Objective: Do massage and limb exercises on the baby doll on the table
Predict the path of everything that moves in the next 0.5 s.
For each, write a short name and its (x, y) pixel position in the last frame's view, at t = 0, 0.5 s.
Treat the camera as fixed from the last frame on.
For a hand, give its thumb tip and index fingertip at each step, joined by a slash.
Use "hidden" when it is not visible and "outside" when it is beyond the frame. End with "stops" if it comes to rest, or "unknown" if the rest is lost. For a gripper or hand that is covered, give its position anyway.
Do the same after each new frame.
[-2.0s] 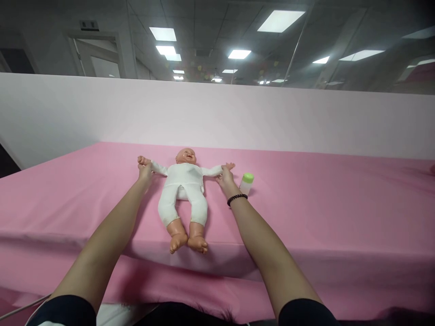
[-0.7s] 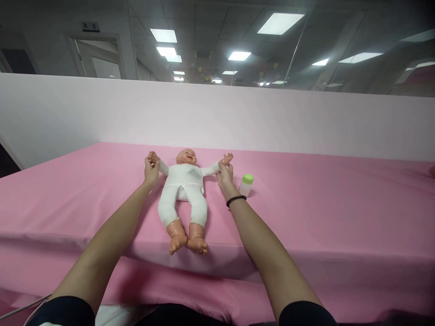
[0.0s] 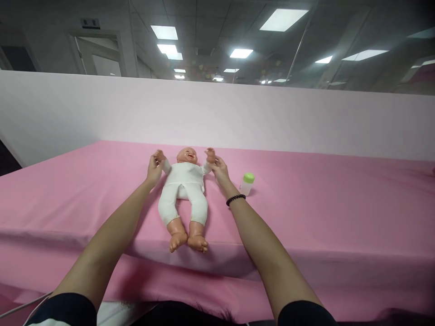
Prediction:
right hand: (209, 164)/(211, 157) (221, 166)/(223, 163)

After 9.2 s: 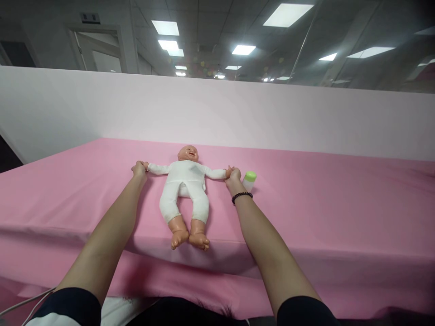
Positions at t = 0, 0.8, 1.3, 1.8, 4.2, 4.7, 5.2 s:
left hand: (145, 165)/(143, 164) (152, 152)/(150, 150) (167, 150)/(165, 148) unknown
right hand: (230, 164)/(231, 167) (225, 154)/(227, 154) (211, 152)/(214, 151) (211, 162)/(214, 159) (214, 192)/(211, 194) (219, 154)/(224, 149) (214, 165)/(215, 164)

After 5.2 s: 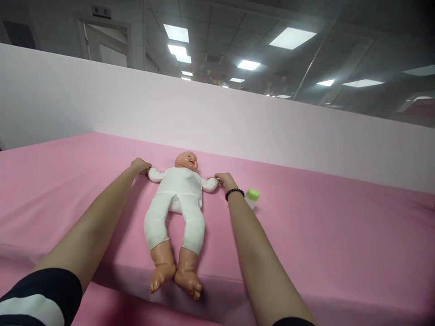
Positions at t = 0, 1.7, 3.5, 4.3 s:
right hand: (212, 176)/(214, 175) (208, 179)/(211, 176) (234, 190)/(237, 185) (233, 189)/(235, 185)

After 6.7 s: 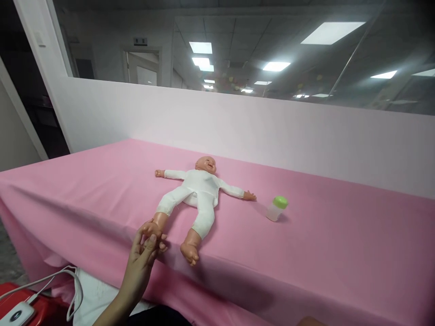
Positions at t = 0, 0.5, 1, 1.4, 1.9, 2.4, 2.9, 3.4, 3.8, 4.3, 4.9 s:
left hand: (158, 233)/(151, 224) (157, 233)/(152, 225) (157, 233)/(151, 224) (162, 239)/(152, 225) (159, 235)/(151, 225) (184, 185)/(182, 177) (168, 201)/(164, 192) (157, 234)/(150, 228) (185, 193)/(181, 186) (164, 214)/(159, 205) (173, 212)/(166, 202)

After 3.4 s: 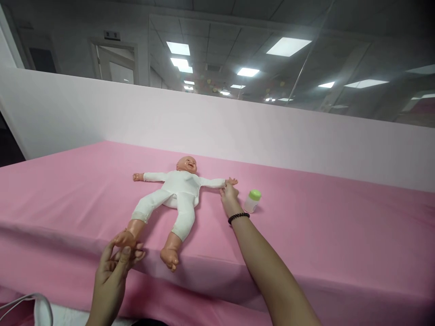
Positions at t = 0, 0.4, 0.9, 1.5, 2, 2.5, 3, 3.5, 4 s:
left hand: (134, 243)/(127, 238) (163, 196)/(160, 189) (140, 222)/(135, 212) (149, 218)/(143, 208) (175, 194)/(173, 187) (125, 243)/(123, 234) (166, 197)/(162, 191) (140, 221)/(135, 211) (133, 237)/(126, 230)
right hand: (226, 181)/(228, 177) (194, 182)/(195, 174) (219, 173)/(222, 170) (221, 173)/(225, 169) (199, 182)/(198, 172) (227, 183)/(228, 179) (196, 181)/(196, 173) (218, 172)/(224, 169) (224, 172)/(229, 171)

